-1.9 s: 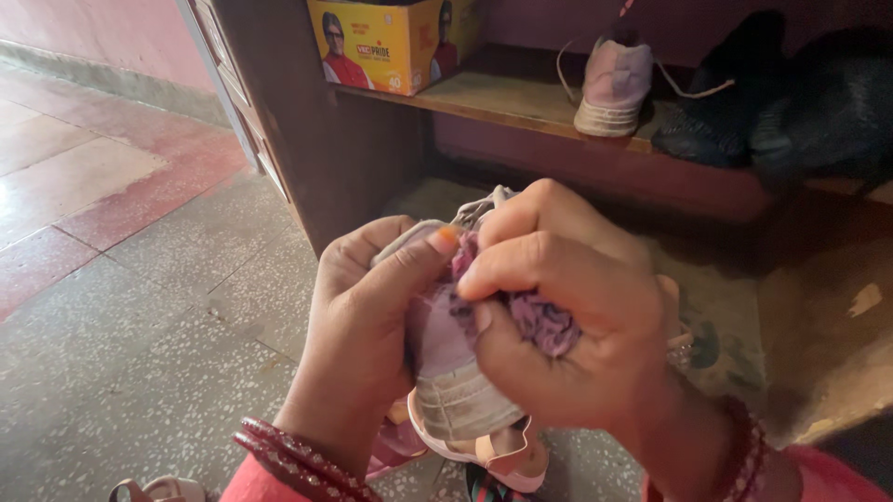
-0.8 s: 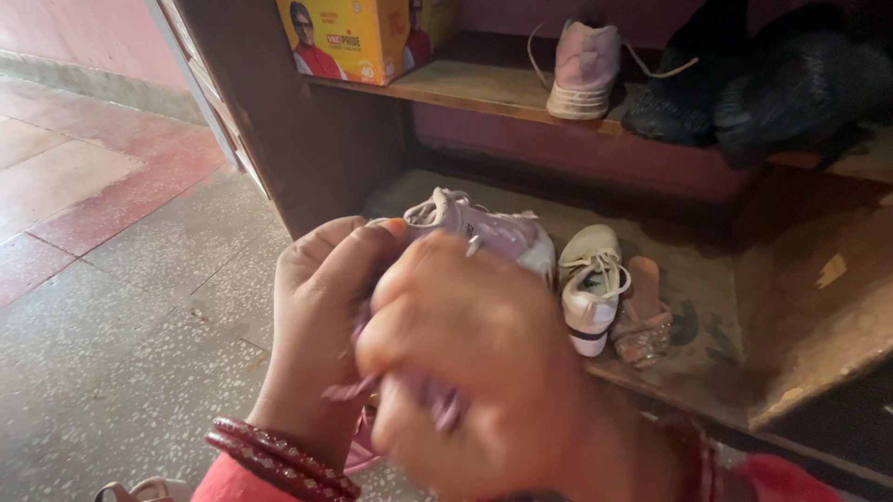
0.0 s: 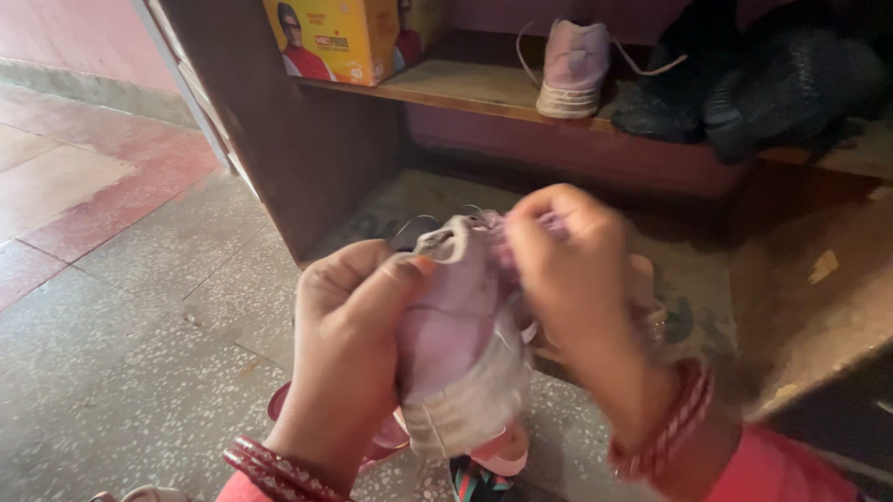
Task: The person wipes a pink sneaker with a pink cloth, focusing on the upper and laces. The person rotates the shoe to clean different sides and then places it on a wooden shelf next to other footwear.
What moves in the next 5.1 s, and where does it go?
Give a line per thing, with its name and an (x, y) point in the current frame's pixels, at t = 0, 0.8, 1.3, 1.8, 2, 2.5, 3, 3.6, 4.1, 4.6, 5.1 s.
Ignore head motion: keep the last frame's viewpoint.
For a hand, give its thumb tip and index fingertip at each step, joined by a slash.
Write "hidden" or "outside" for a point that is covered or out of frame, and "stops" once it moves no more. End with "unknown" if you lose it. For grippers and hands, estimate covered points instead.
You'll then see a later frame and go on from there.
pink sneaker with white sole: (463, 323) (494, 346) (487, 347) (480, 348) (481, 351) (473, 341) (465, 331) (390, 291) (458, 302) (440, 296) (476, 301)
pink patterned cloth: (527, 234) (575, 246) (441, 323) (564, 248) (560, 260) (408, 362) (570, 237) (444, 320) (573, 227) (528, 286) (568, 279)
left hand: (413, 263)/(403, 306) (446, 292)/(426, 331) (409, 242)/(422, 294) (453, 270)/(406, 335) (463, 281)/(418, 340) (390, 239)/(388, 297) (389, 261)/(361, 326) (329, 235)/(336, 274) (370, 249)/(350, 311) (372, 242)/(356, 306) (409, 250)/(389, 314)
right hand: (521, 226)/(514, 227) (581, 217)/(577, 219) (431, 302)/(423, 290) (555, 227)/(555, 227) (562, 228)/(557, 230) (398, 347)/(391, 335) (576, 216)/(576, 217) (426, 326)/(428, 309) (553, 227)/(556, 227) (533, 331)/(538, 249) (558, 259)/(570, 251)

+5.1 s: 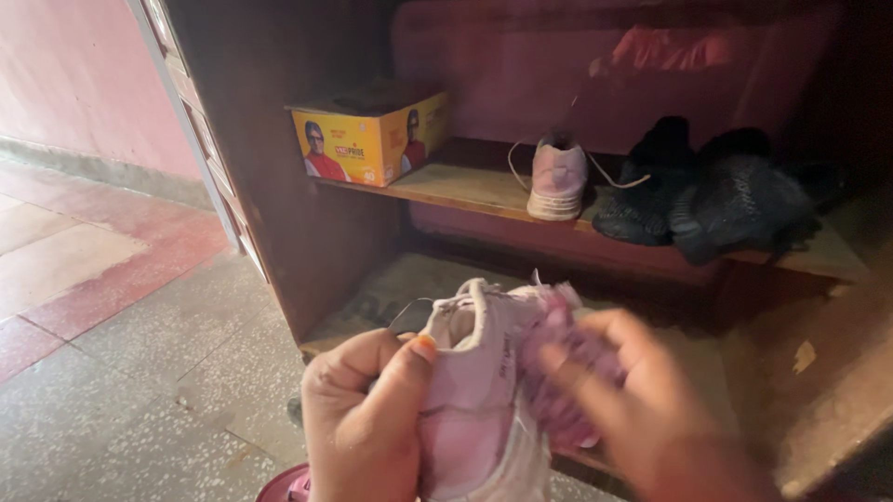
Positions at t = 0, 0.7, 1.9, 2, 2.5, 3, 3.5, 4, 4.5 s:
pink sneaker with white sole: (481, 393) (499, 415) (561, 396) (547, 409) (543, 441) (547, 437) (538, 435) (501, 434) (560, 415)
pink patterned cloth: (565, 370) (551, 356) (617, 295) (577, 325) (532, 367) (547, 326) (525, 337) (490, 376) (580, 296)
left hand: (420, 343)/(400, 405) (457, 359)/(433, 420) (531, 402)/(534, 422) (519, 401)/(523, 428) (503, 397)/(505, 416) (513, 398)/(505, 409) (501, 391)/(507, 410) (468, 390)/(489, 399) (530, 406)/(518, 421)
right hand: (555, 351)/(566, 341) (543, 379)/(576, 340) (584, 327)/(622, 292) (561, 355)/(594, 315) (561, 401)/(549, 336) (576, 364)/(577, 322) (556, 375)/(536, 333) (509, 435)/(496, 379) (597, 318)/(588, 290)

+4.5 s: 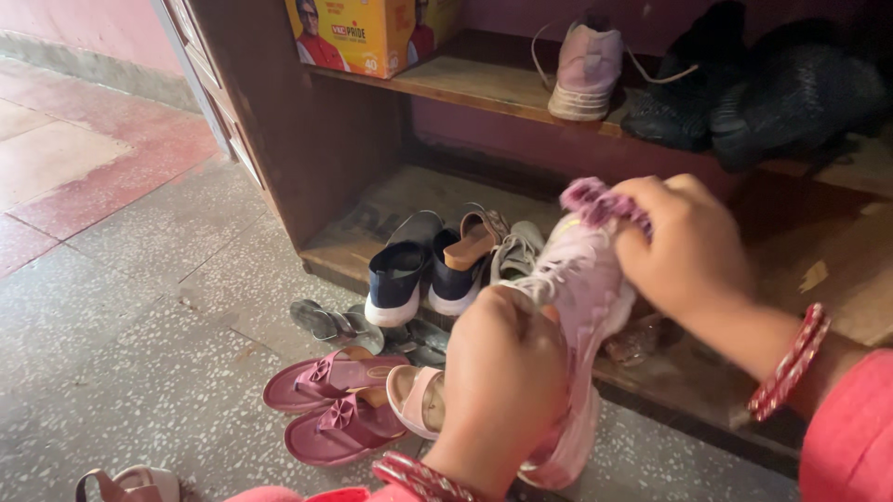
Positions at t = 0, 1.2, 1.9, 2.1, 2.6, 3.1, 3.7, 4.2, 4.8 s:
pink sneaker with white sole: (575, 321) (542, 329) (561, 304) (549, 311) (483, 236) (578, 337) (459, 243) (575, 334) (463, 259)
pink patterned cloth: (603, 205) (523, 245) (605, 186) (586, 200) (494, 305) (622, 204) (465, 326) (625, 187) (487, 341)
left hand: (545, 311)/(531, 327) (510, 284)/(511, 298) (517, 265)/(529, 291) (504, 272)/(514, 302) (442, 259)/(471, 256) (535, 305)/(528, 333) (414, 258)/(438, 255) (537, 295)/(538, 323) (426, 266)/(445, 267)
right hand: (619, 228)/(612, 198) (562, 273)/(555, 238) (625, 206)/(633, 171) (605, 216)/(611, 184) (546, 363)/(518, 310) (645, 205)/(642, 171) (524, 398)/(500, 329) (626, 195)/(644, 177) (534, 402)/(507, 337)

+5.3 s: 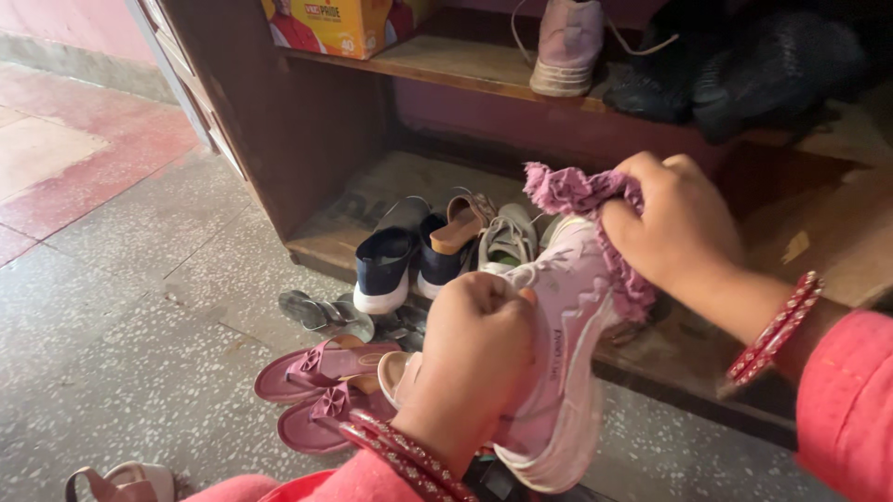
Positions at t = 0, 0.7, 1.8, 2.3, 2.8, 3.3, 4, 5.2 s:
pink sneaker with white sole: (561, 332) (470, 223) (478, 247) (561, 344) (511, 232) (573, 327) (515, 241) (562, 310)
pink patterned cloth: (597, 206) (491, 306) (487, 352) (572, 211) (496, 308) (605, 189) (515, 317) (607, 182)
left hand: (530, 293)/(528, 321) (418, 244)/(445, 245) (430, 239)/(445, 247) (526, 288)/(533, 311) (456, 257)/(473, 262) (534, 279)/(539, 318) (462, 259)/(485, 253) (537, 270)/(528, 304)
right hand: (607, 201)/(615, 173) (530, 320)/(513, 260) (524, 376)/(502, 304) (589, 209)/(601, 173) (504, 359)/(507, 319) (620, 180)/(639, 161) (526, 317)/(521, 256) (630, 187)/(633, 153)

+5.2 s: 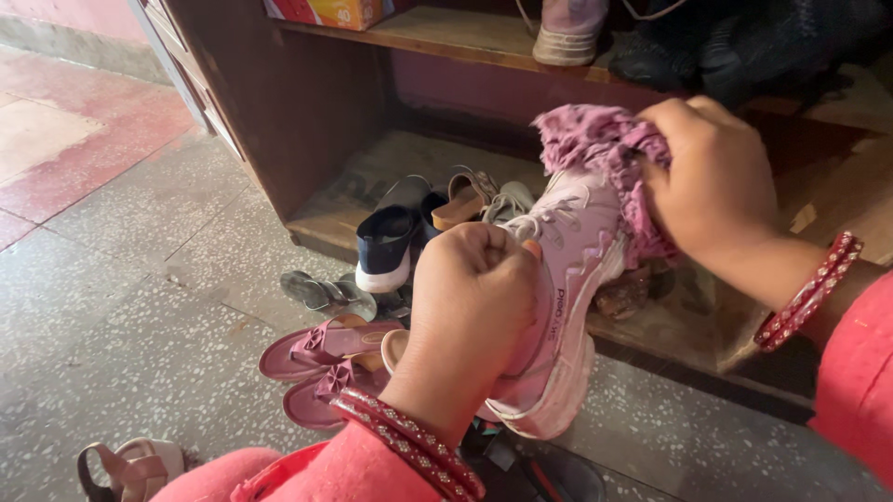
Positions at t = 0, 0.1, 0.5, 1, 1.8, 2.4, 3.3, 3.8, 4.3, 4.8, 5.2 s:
pink sneaker with white sole: (561, 286) (557, 290) (518, 297) (550, 281) (532, 296) (528, 307) (540, 277) (550, 267) (517, 260) (540, 264) (549, 271)
pink patterned cloth: (608, 156) (607, 161) (512, 242) (623, 144) (621, 147) (498, 192) (532, 145) (525, 129) (524, 178) (532, 135) (611, 127)
left hand: (535, 246)/(526, 280) (531, 246)/(525, 279) (485, 244)/(498, 261) (519, 234)/(520, 266) (508, 242)/(506, 267) (496, 251)/(501, 244) (506, 220)/(514, 243) (513, 216)/(523, 239) (475, 207)/(497, 216) (493, 217)/(513, 234) (498, 220)/(512, 240)
right hand: (632, 161)/(636, 125) (626, 165)/(635, 133) (529, 270)/(522, 214) (656, 143)/(663, 119) (665, 73)/(638, 80) (529, 259)/(492, 202) (564, 188)/(568, 161) (572, 180)/(577, 147) (535, 239)/(549, 207) (567, 178)/(586, 148) (591, 144)/(615, 138)

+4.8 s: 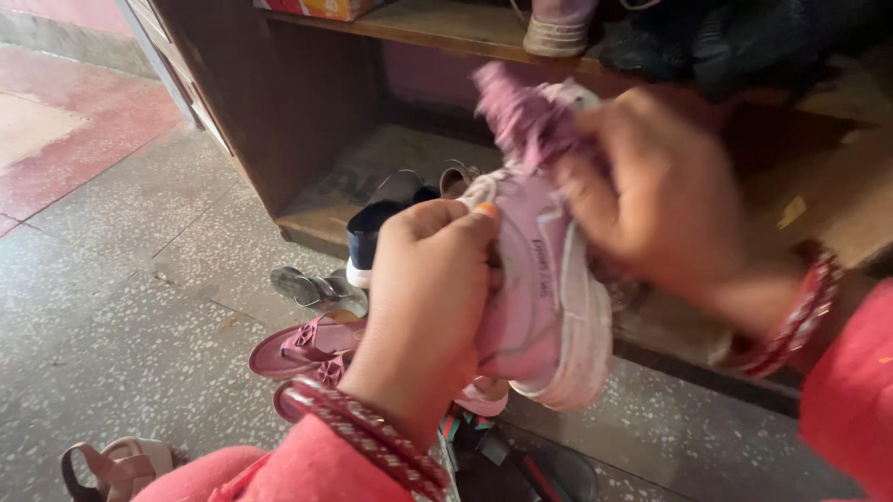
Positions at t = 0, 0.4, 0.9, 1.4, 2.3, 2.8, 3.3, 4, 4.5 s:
pink sneaker with white sole: (539, 254) (547, 261) (445, 183) (526, 233) (517, 243) (546, 282) (553, 277) (534, 276) (436, 206)
pink patterned cloth: (530, 123) (610, 116) (480, 267) (621, 108) (531, 175) (601, 138) (565, 127) (575, 153) (439, 303)
left hand: (492, 206)/(511, 224) (497, 210)/(511, 230) (388, 161)/(385, 174) (474, 189)/(482, 214) (466, 195)/(484, 208) (523, 227)/(520, 257) (522, 216)/(526, 236) (496, 219)/(505, 243) (378, 181)/(408, 184)
right hand: (566, 167)/(585, 136) (590, 133)/(614, 127) (516, 325)/(511, 286) (639, 98)/(660, 92) (558, 211)/(565, 169) (586, 154)/(608, 138) (584, 135)/(610, 100) (568, 172)/(576, 137) (486, 395)/(468, 340)

